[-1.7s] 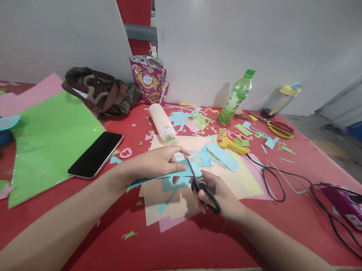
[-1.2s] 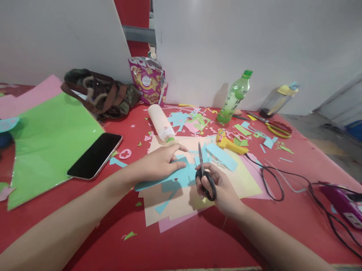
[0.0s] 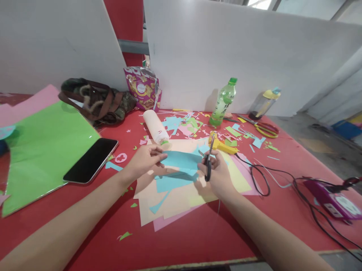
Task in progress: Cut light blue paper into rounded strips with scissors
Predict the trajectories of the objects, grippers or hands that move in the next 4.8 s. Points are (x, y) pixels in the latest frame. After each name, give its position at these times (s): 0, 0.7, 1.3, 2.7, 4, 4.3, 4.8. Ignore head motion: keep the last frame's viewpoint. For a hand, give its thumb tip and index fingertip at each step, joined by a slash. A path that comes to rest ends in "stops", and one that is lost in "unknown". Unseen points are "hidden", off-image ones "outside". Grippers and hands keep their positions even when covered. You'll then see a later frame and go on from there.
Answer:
black-handled scissors: (209, 159) (201, 167) (197, 171) (185, 181) stops
light blue rounded paper strip: (181, 161) (174, 164) (175, 165) (158, 151) stops
left hand: (169, 155)/(165, 155) (180, 167)/(181, 184) (176, 170)/(174, 179) (168, 166)/(165, 154) (169, 169)/(168, 156) stops
right hand: (198, 164)/(206, 156) (191, 172)/(198, 163) (187, 178)/(194, 166) (184, 182)/(182, 182) stops

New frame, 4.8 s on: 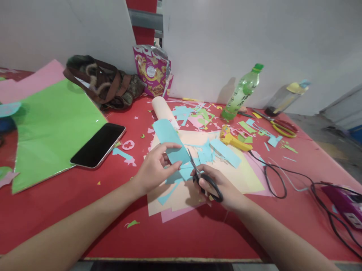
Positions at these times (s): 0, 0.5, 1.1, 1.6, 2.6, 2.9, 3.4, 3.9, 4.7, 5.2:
black-handled scissors: (199, 175) (198, 175) (199, 175) (204, 168) (216, 162) (218, 159) (207, 158) stops
light blue rounded paper strip: (171, 142) (170, 141) (170, 141) (175, 146) (192, 182) (179, 154) (177, 152) (186, 166) (216, 160) (222, 153)
left hand: (180, 161)/(179, 148) (181, 161)/(179, 148) (180, 161)/(179, 148) (182, 166)/(182, 152) (186, 181)/(189, 183) (177, 158)/(174, 157) (176, 155)/(165, 154) (184, 169)/(170, 163) (184, 175)/(179, 176) (181, 180)/(173, 173)
right hand: (198, 178)/(195, 177) (198, 180)/(194, 176) (194, 180)/(194, 177) (201, 168)/(198, 168) (203, 166)/(211, 158) (206, 161)/(213, 154) (211, 165)/(209, 153) (201, 166)/(199, 161) (224, 151)/(221, 153) (230, 155)/(226, 155)

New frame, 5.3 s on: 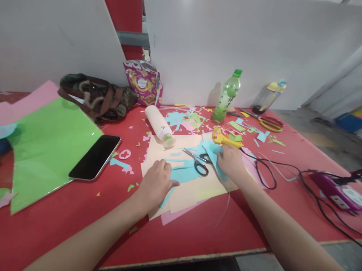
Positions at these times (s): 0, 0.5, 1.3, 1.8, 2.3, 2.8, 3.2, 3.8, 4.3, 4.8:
light blue rounded paper strip: (214, 157) (212, 155) (213, 157) (215, 155) (213, 156) (210, 157) (209, 167) (198, 173) (189, 182) (187, 182)
light blue rounded paper strip: (208, 147) (204, 142) (205, 141) (208, 136) (207, 138) (203, 140) (195, 148) (179, 160) (176, 156) (176, 156)
cream paper sheet: (185, 193) (185, 193) (187, 194) (187, 192) (188, 192) (192, 191) (200, 187) stops
left hand: (177, 182)/(169, 175) (174, 182)/(171, 185) (176, 181)/(170, 177) (174, 180)/(171, 175) (173, 180)/(171, 175) (174, 175)/(168, 178) (180, 172)/(181, 167) (176, 166)/(179, 158) (184, 173)/(184, 182) (181, 170)/(172, 182)
right hand: (221, 153)/(218, 153) (217, 149)/(217, 153) (216, 149)/(216, 153) (220, 146)/(218, 147) (217, 147)/(217, 151) (215, 148)/(214, 150) (208, 152)/(206, 152) (199, 160)/(199, 163) (192, 171)/(192, 170) (191, 174)/(191, 175)

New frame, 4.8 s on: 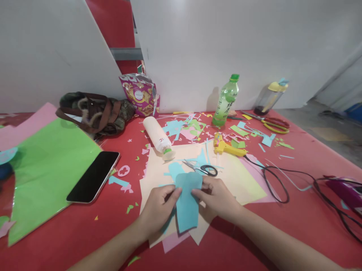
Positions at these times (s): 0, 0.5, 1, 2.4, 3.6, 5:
light blue rounded paper strip: (188, 201) (189, 201) (189, 180) (189, 191) (187, 191) (191, 194)
left hand: (181, 188)/(171, 202) (185, 191)/(182, 204) (179, 186)/(179, 188) (173, 179)/(171, 184) (187, 195)/(179, 179) (179, 186)/(179, 181)
right hand: (191, 191)/(192, 192) (191, 190)/(196, 195) (202, 174)/(204, 168) (194, 186)/(194, 185) (188, 202)/(184, 185) (197, 187)/(197, 192)

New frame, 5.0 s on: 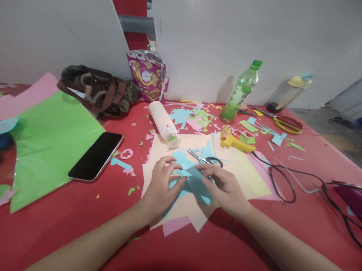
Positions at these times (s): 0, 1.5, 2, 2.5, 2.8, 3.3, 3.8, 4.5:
light blue rounded paper strip: (196, 184) (197, 214) (193, 214) (192, 211) (193, 211) (192, 214) stops
left hand: (185, 175)/(184, 170) (194, 180)/(193, 190) (193, 183)/(194, 188) (189, 182)/(192, 187) (191, 182)/(194, 187) stops
right hand: (203, 178)/(203, 183) (200, 190)/(194, 190) (195, 187)/(192, 187) (197, 182)/(193, 183) (200, 184)/(195, 186) (194, 189)/(192, 187) (195, 185)/(193, 188) (195, 184)/(193, 189)

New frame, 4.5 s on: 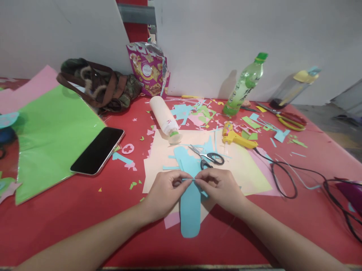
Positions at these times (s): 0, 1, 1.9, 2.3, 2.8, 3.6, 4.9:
light blue rounded paper strip: (191, 209) (191, 209) (193, 201) (191, 209) (190, 215) (192, 214) (191, 207)
left hand: (192, 180)/(196, 184) (192, 178)/(193, 184) (186, 167)/(186, 175) (192, 179)/(192, 185) (192, 184)/(192, 191) (190, 184)/(193, 190) (191, 180)/(191, 187)
right hand: (197, 179)/(195, 184) (202, 178)/(201, 185) (203, 175)/(205, 181) (200, 182)/(199, 187) (201, 185)/(199, 192) (202, 184)/(199, 191) (207, 175)/(205, 180)

